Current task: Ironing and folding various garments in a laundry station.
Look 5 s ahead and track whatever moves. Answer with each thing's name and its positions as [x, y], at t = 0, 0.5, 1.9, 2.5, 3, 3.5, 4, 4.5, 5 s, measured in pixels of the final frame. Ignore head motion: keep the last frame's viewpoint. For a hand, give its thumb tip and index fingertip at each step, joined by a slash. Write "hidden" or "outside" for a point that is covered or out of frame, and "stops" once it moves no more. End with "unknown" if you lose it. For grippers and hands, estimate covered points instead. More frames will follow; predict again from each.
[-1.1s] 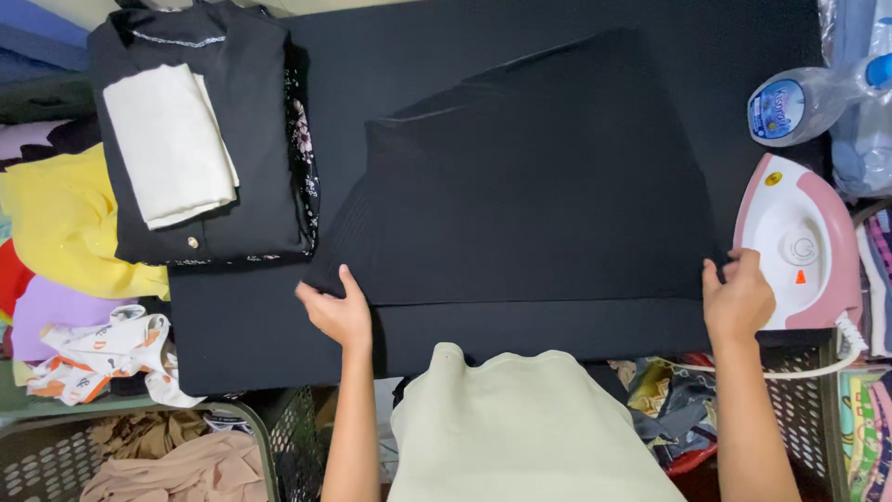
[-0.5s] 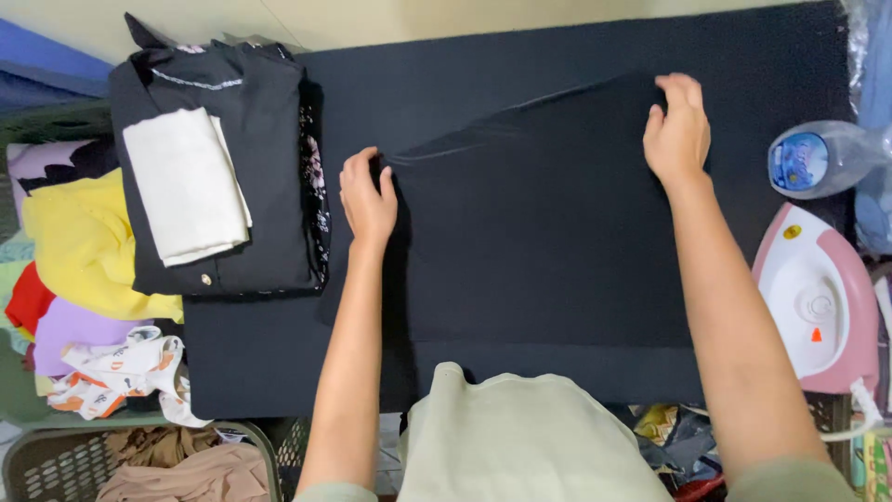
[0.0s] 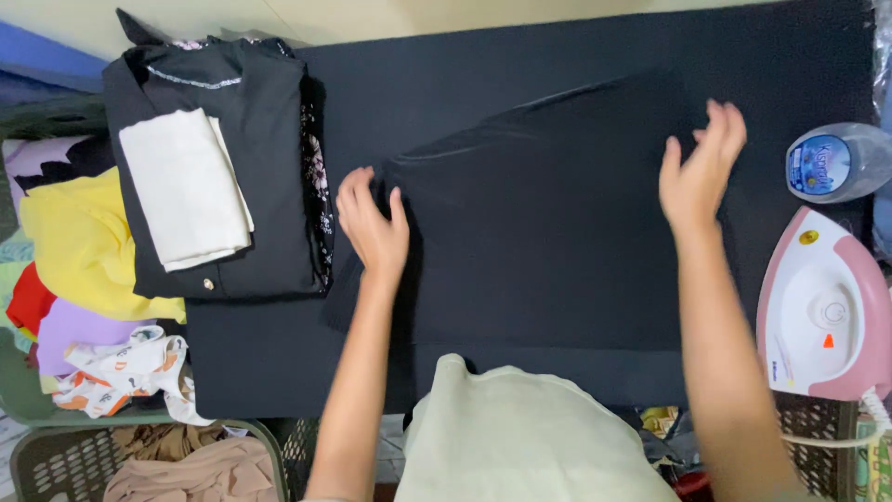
black garment: [532, 230] [560, 222] [546, 213] [526, 214] [700, 242] [626, 213] [584, 236] [562, 223] [557, 238]
left hand: [396, 194]/[376, 175] [360, 304]/[327, 317] [492, 250]/[482, 245] [429, 240]/[436, 200] [565, 340]/[587, 297] [521, 318]/[517, 348] [447, 314]/[434, 339] [438, 287]/[425, 296] [438, 312]/[408, 308]
right hand: [675, 145]/[708, 109] [696, 320]/[737, 338] [513, 314]/[523, 290] [546, 332]/[570, 303] outside unknown

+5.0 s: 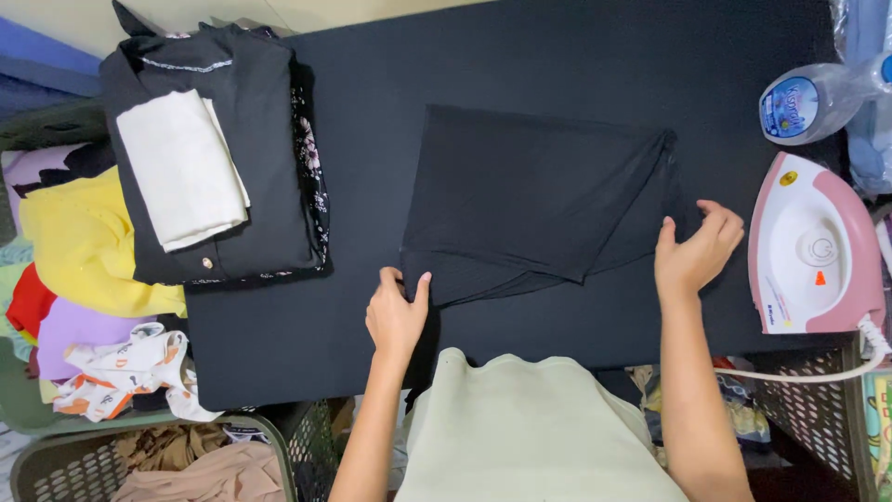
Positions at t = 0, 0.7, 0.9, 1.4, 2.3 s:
black garment: [537, 199] [544, 203] [542, 198] [539, 212] [543, 247]
left hand: [427, 277]/[398, 277] [430, 257]/[396, 245] [429, 168]/[417, 164] [434, 134]/[423, 133] [429, 298]/[429, 297]
right hand: [667, 224]/[692, 212] [636, 217]/[645, 209] [651, 169]/[663, 154] [651, 158]/[654, 153] [661, 259]/[653, 251]

